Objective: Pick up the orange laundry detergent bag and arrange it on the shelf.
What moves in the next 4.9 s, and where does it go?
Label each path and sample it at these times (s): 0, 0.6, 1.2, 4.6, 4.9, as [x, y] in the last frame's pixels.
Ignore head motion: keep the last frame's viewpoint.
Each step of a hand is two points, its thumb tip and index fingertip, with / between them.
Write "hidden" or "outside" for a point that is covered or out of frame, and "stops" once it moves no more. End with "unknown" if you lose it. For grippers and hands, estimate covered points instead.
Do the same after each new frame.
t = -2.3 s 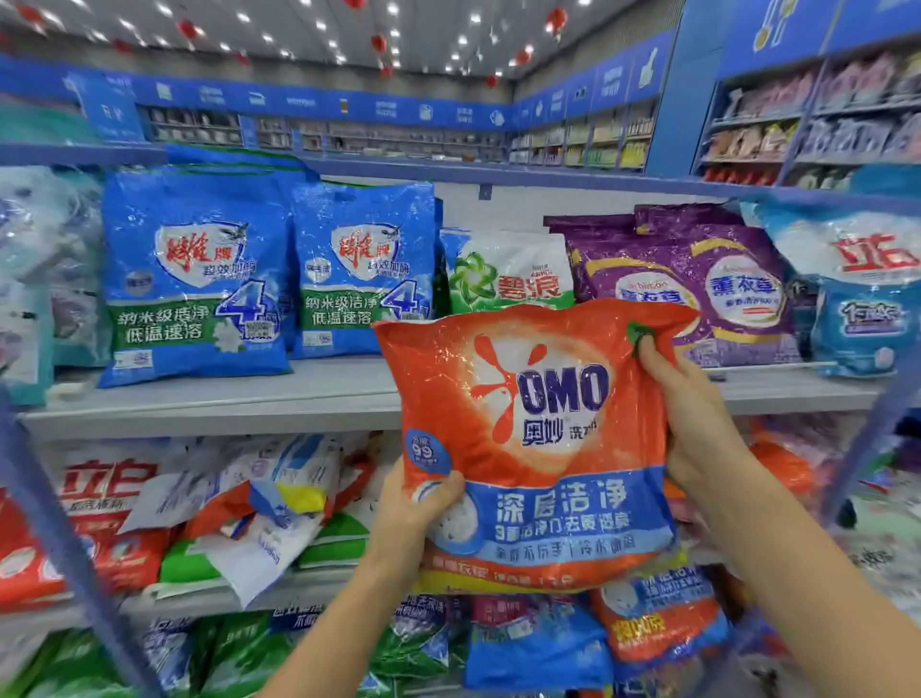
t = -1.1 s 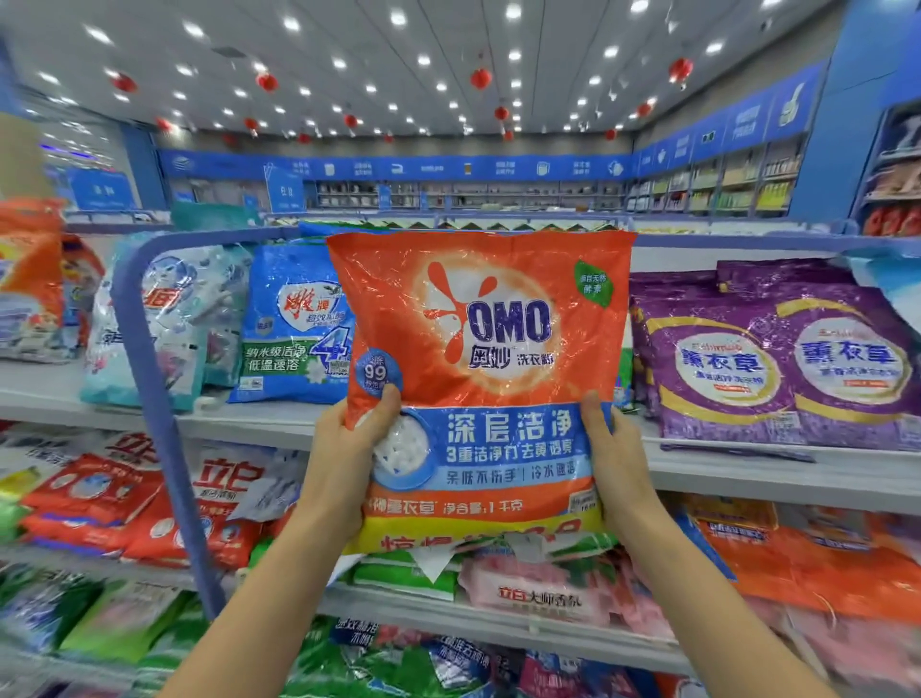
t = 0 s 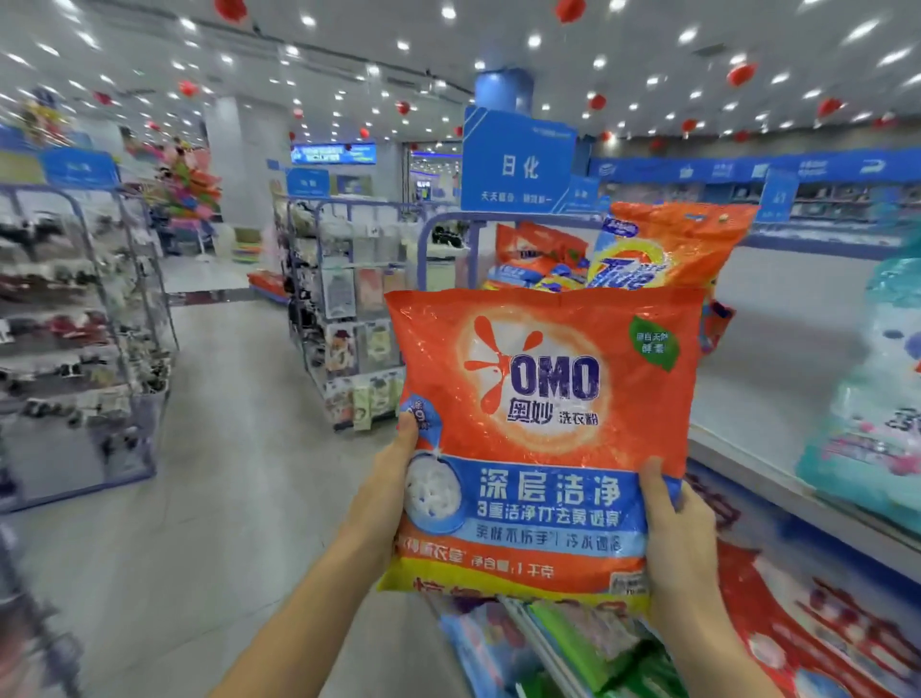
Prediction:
orange OMO detergent bag: [535, 443] [478, 307] [512, 260] hidden hidden
left hand: [423, 419]/[465, 437] [408, 304]/[422, 314] [474, 257]/[479, 265] [656, 594]/[649, 617] outside
right hand: [639, 462]/[618, 490] [514, 293]/[505, 313] [534, 255]/[526, 271] unknown

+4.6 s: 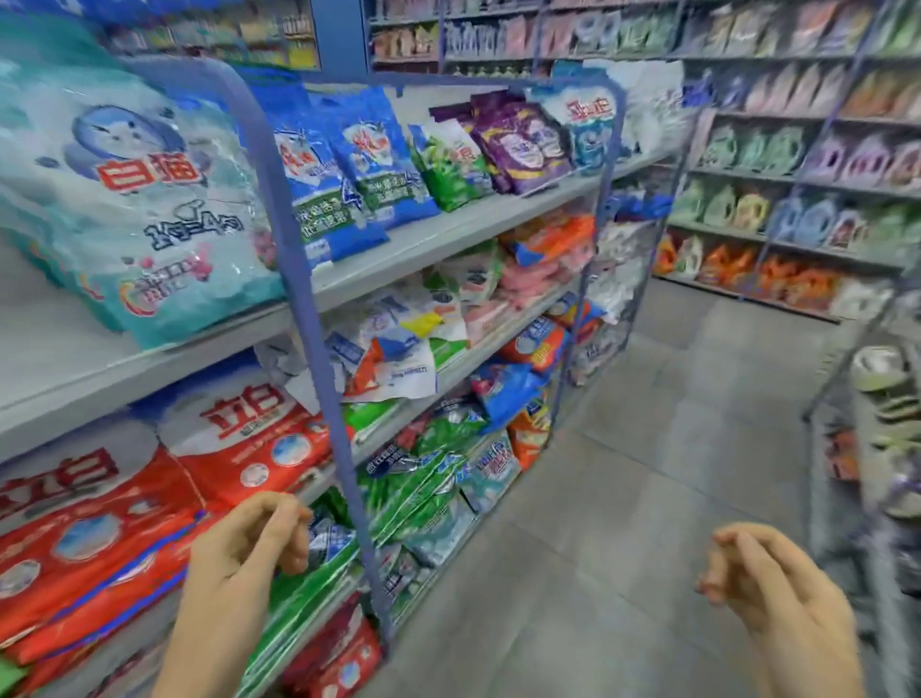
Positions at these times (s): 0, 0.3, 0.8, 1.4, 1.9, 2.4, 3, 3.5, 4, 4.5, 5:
orange OMO detergent bag: [389, 343] [389, 343] [389, 343] [379, 348] [400, 321] [446, 299] [476, 247] [457, 231] [401, 231] [286, 311] hidden
left hand: [292, 506]/[311, 521] [388, 391]/[406, 407] [388, 321]/[401, 332] [413, 362]/[425, 372] [402, 379]/[415, 389] [458, 332]/[410, 334] [491, 237]/[454, 233] [448, 221]/[424, 223] [396, 225]/[373, 237] [287, 326]/[236, 358] unknown
right hand: [739, 534]/[718, 544] [685, 414]/[667, 420] [550, 301]/[545, 304] [369, 362]/[338, 337] [410, 312]/[404, 313] [471, 234]/[481, 257] [513, 188]/[499, 195] [501, 138]/[496, 149] [455, 138]/[412, 156] [358, 275]/[318, 328] outside

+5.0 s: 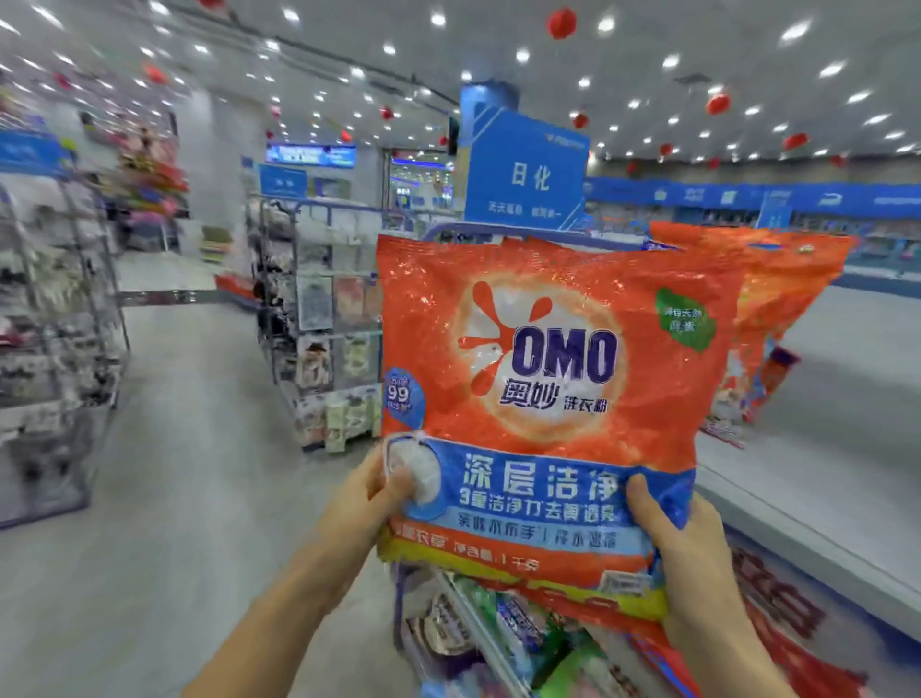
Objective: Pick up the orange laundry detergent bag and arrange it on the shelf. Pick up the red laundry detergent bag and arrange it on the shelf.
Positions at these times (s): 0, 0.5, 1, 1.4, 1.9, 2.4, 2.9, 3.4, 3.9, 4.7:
orange OMO detergent bag: [544, 425] [476, 347] [539, 294] [556, 292] [548, 330] [540, 317] [545, 293] stops
left hand: [423, 465]/[431, 434] [371, 332]/[381, 332] [452, 272]/[460, 276] [472, 271]/[476, 273] [456, 271]/[462, 281] [453, 290]/[450, 269] [477, 351]/[472, 346] [551, 523]/[543, 528] outside [783, 650]/[814, 691]
right hand: [619, 486]/[607, 491] [473, 339]/[471, 348] [519, 276]/[515, 287] [515, 275]/[513, 281] [511, 279]/[537, 295] [499, 296]/[501, 288] [479, 413]/[475, 401] outside unknown

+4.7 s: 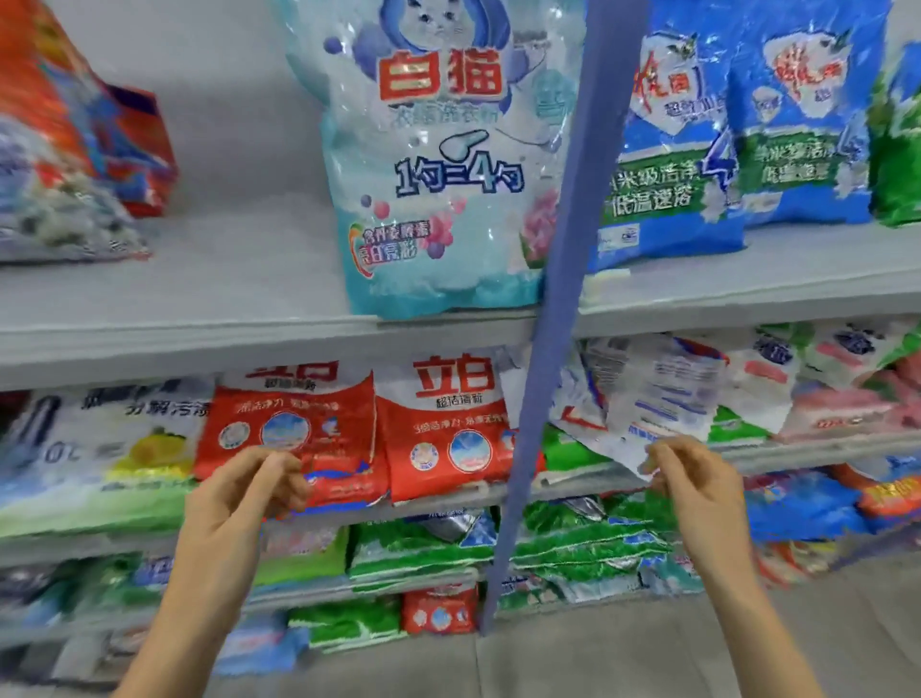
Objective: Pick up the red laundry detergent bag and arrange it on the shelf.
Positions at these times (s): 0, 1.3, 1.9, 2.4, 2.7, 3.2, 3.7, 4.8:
red, white and blue Liby detergent bag: [659, 399] [686, 447] [684, 494] [469, 513] [357, 523] [285, 437] [284, 426] [284, 418]
red, white and blue Liby detergent bag: [564, 396] [564, 396] [564, 396] [564, 396] [564, 396] [564, 396] [564, 396] [634, 391]
left hand: [279, 454]/[308, 471] [484, 529]/[480, 496] [615, 602]/[590, 516] [386, 528]/[395, 499] [260, 544]/[274, 508] [188, 386]/[206, 403] [240, 417]/[229, 384] [335, 539]/[341, 530]
right hand: [654, 445]/[643, 457] [772, 357]/[753, 355] [866, 349]/[781, 350] [564, 359]/[551, 406] [409, 428]/[399, 432] [362, 377]/[361, 394] [322, 426]/[345, 387] [680, 464]/[673, 428]

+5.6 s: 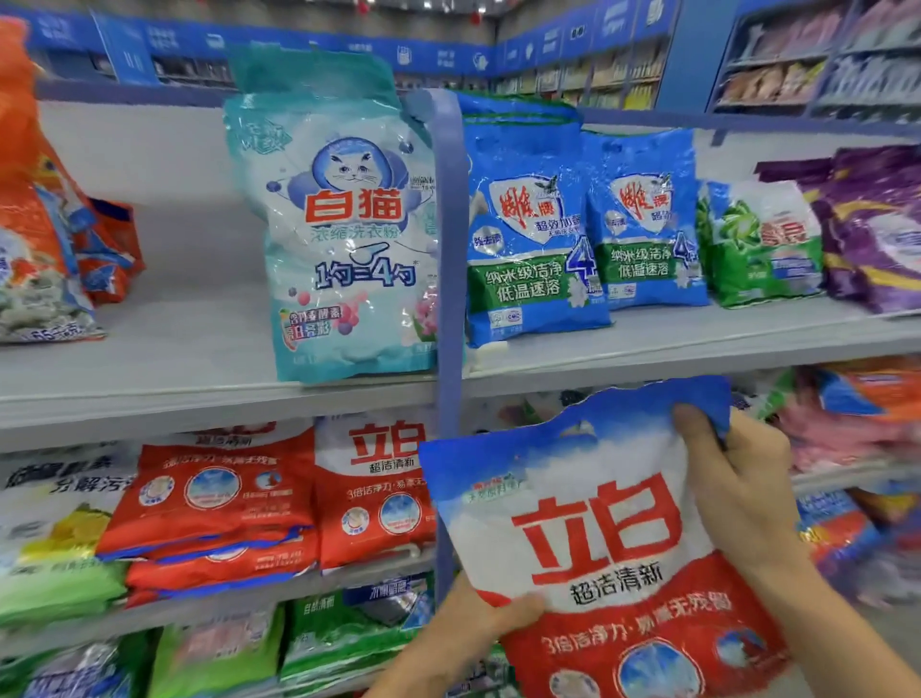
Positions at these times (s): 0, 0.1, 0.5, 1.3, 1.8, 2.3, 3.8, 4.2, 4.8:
red, white and blue Liby detergent bag: [604, 554] [603, 552] [566, 528] [599, 523] [590, 496] [581, 492] [435, 445] [420, 458] [396, 477]
left hand: [570, 624]/[545, 547] [555, 601]/[530, 544] [511, 517]/[506, 506] [531, 485]/[538, 497] [526, 461]/[534, 475] [514, 452]/[522, 468] [344, 487]/[357, 491] unknown
right hand: [677, 402]/[701, 462] [680, 400]/[710, 469] [666, 572]/[617, 545] [645, 556]/[633, 559] [643, 561]/[627, 545] [649, 550]/[630, 549] [508, 440]/[504, 438] unknown

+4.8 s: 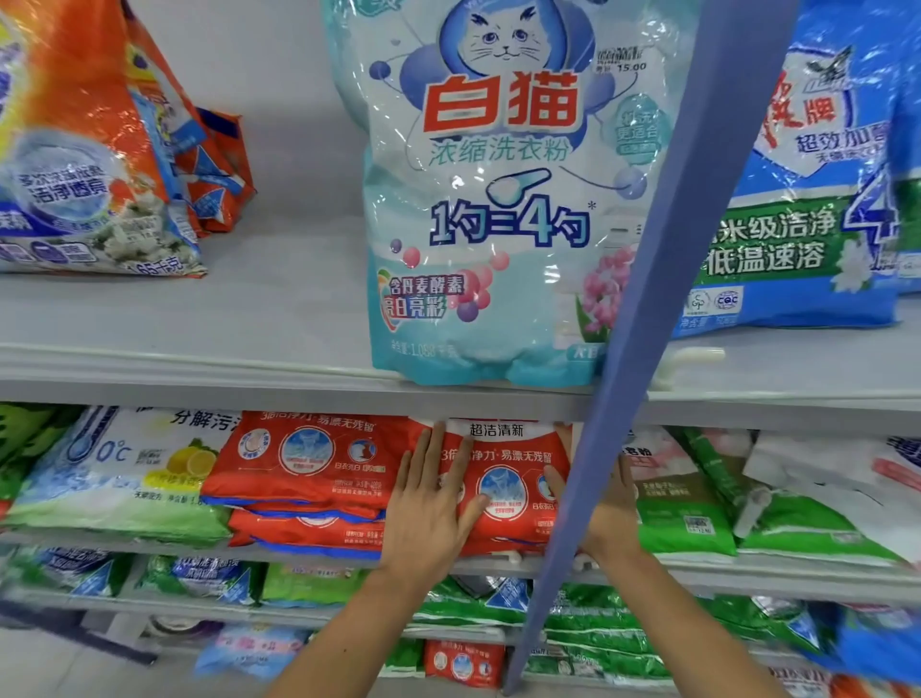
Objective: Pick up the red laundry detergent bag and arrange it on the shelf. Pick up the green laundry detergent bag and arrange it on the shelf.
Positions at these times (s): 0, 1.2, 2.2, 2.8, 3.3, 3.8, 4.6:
green and white detergent bag: [845, 482] [863, 471] outside outside [819, 610] [685, 474] [709, 472]
left hand: [486, 486]/[461, 432] [649, 565]/[664, 561] outside/[811, 501] outside/[909, 630] [738, 620]/[687, 590] [658, 530]/[624, 468] [727, 526]/[713, 489]
right hand: [527, 479]/[574, 448] [911, 562]/[900, 513] outside outside [870, 652]/[810, 556] [701, 504]/[699, 460] outside

